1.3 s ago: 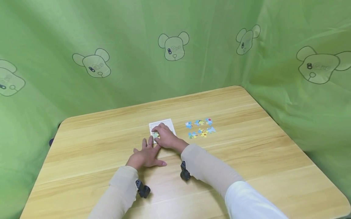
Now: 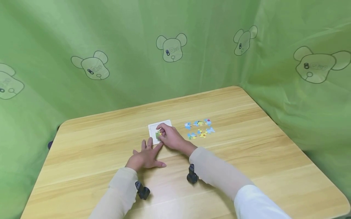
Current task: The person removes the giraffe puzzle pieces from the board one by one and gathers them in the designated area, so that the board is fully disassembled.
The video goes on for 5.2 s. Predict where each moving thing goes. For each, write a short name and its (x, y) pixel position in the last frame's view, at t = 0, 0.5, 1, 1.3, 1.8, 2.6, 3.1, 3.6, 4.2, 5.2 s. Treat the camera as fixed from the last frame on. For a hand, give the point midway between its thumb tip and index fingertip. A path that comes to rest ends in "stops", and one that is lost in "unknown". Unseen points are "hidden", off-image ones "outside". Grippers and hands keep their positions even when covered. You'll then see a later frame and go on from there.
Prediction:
green and yellow corner puzzle piece: (159, 135) (164, 135) (170, 134) (176, 133) (184, 134) (194, 140) (194, 144) stops
right hand: (166, 133) (172, 133) (178, 132) (184, 132) (192, 132) (204, 139) (202, 143) (202, 143) (202, 143) (198, 136)

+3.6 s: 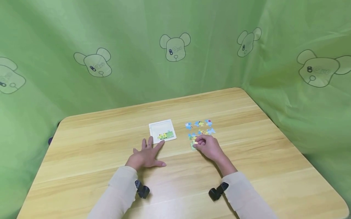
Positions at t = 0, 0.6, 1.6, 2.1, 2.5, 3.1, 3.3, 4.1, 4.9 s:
right hand: (202, 144) (203, 144) (199, 136) (185, 133) (177, 134) (172, 135) stops

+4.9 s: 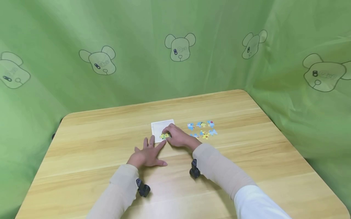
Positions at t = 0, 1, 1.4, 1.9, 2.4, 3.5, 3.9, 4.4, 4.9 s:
yellow giraffe body puzzle piece: (165, 136) (165, 135) (165, 135) (165, 134) (173, 131) (196, 134) (204, 139) (206, 142) (207, 143)
right hand: (173, 136) (173, 136) (173, 135) (175, 134) (183, 128) (206, 132) (213, 136) (215, 140) (215, 141)

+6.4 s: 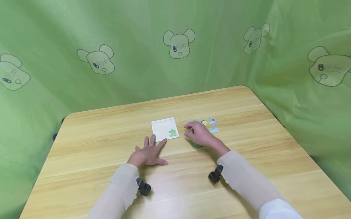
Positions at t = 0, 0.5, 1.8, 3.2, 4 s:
green corner puzzle piece: (172, 133) (172, 132) (172, 131) (220, 129) (219, 139)
right hand: (193, 131) (180, 132) (178, 131) (227, 125) (226, 136)

